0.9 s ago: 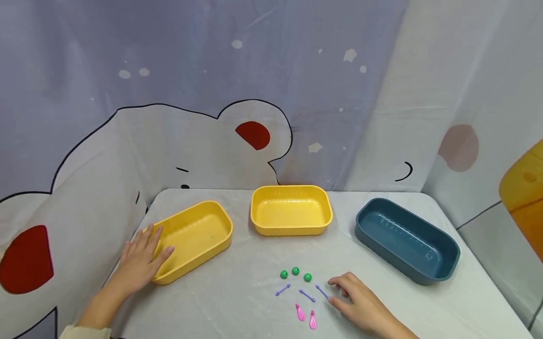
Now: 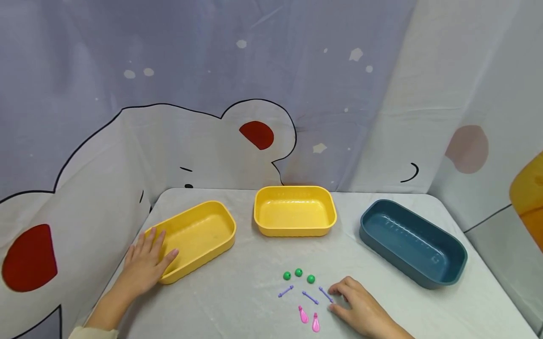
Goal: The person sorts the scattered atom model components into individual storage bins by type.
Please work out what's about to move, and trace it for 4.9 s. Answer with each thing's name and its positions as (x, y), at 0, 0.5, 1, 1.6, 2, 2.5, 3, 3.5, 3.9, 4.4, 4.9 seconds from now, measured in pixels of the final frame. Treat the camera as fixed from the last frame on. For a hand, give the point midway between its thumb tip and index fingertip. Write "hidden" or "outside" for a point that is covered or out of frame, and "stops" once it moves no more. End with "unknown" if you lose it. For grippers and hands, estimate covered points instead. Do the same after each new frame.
purple bond stick: (326, 295) (326, 295) (326, 294) (326, 294) (325, 286) (310, 273) (293, 269) (272, 261) (258, 253) (241, 245) (224, 234)
right hand: (323, 300) (324, 301) (325, 300) (329, 297) (328, 288) (315, 277) (298, 271) (277, 263) (263, 256) (243, 247) (228, 238)

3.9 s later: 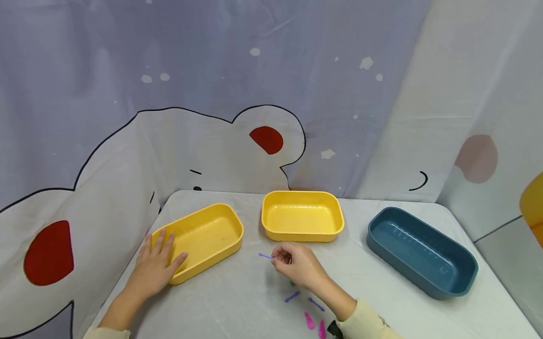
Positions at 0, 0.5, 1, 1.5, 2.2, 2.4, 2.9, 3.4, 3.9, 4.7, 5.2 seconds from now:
purple bond stick: (266, 256) (249, 247) (232, 236) (221, 231) (216, 225) (216, 229) (224, 246) hidden hidden hidden hidden
right hand: (271, 259) (252, 249) (236, 239) (224, 233) (219, 227) (219, 226) (224, 224) (248, 228) (263, 239) (299, 263) (315, 281)

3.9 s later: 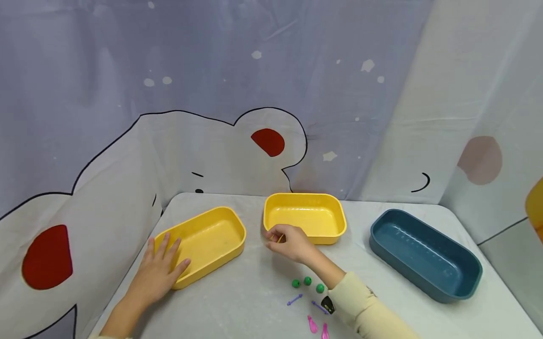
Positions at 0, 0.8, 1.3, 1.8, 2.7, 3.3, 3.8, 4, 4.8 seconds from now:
right hand: (265, 241) (302, 265) (318, 284) (322, 296) (321, 311) stops

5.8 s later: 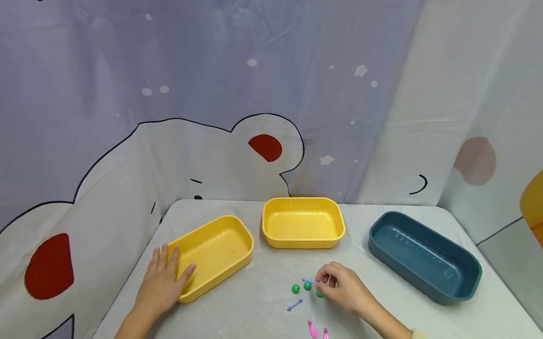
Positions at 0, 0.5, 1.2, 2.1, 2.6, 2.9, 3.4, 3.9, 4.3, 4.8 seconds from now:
purple bond stick: (310, 282) (296, 270) (272, 255) (245, 238) (235, 232) (232, 229) (228, 225) (225, 222) (224, 227) (230, 234)
right hand: (313, 282) (300, 270) (276, 255) (248, 238) (239, 232) (235, 229) (231, 225) (228, 222) (226, 219) (233, 220)

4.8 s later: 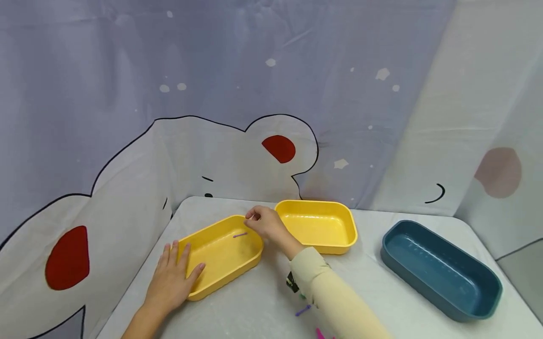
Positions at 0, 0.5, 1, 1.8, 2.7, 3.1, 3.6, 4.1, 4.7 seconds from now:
right hand: (244, 221) (260, 236) (278, 257) (307, 293) (307, 309) (306, 310) (303, 309) (304, 307) (305, 304)

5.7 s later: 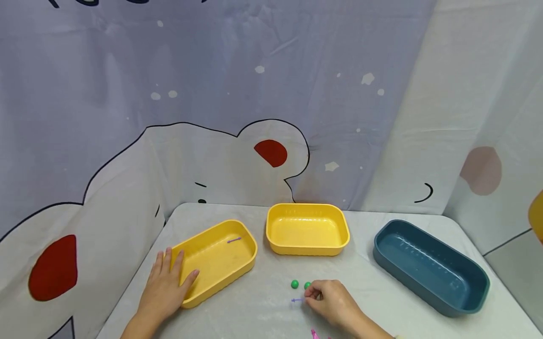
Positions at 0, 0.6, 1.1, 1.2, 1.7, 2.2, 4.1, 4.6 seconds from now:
purple bond stick: (299, 299) (294, 286) (291, 274) (289, 273) (279, 267) (267, 258) (233, 234) (232, 232)
right hand: (301, 299) (298, 283) (294, 272) (293, 271) (283, 265) (270, 256) (237, 233) (235, 232)

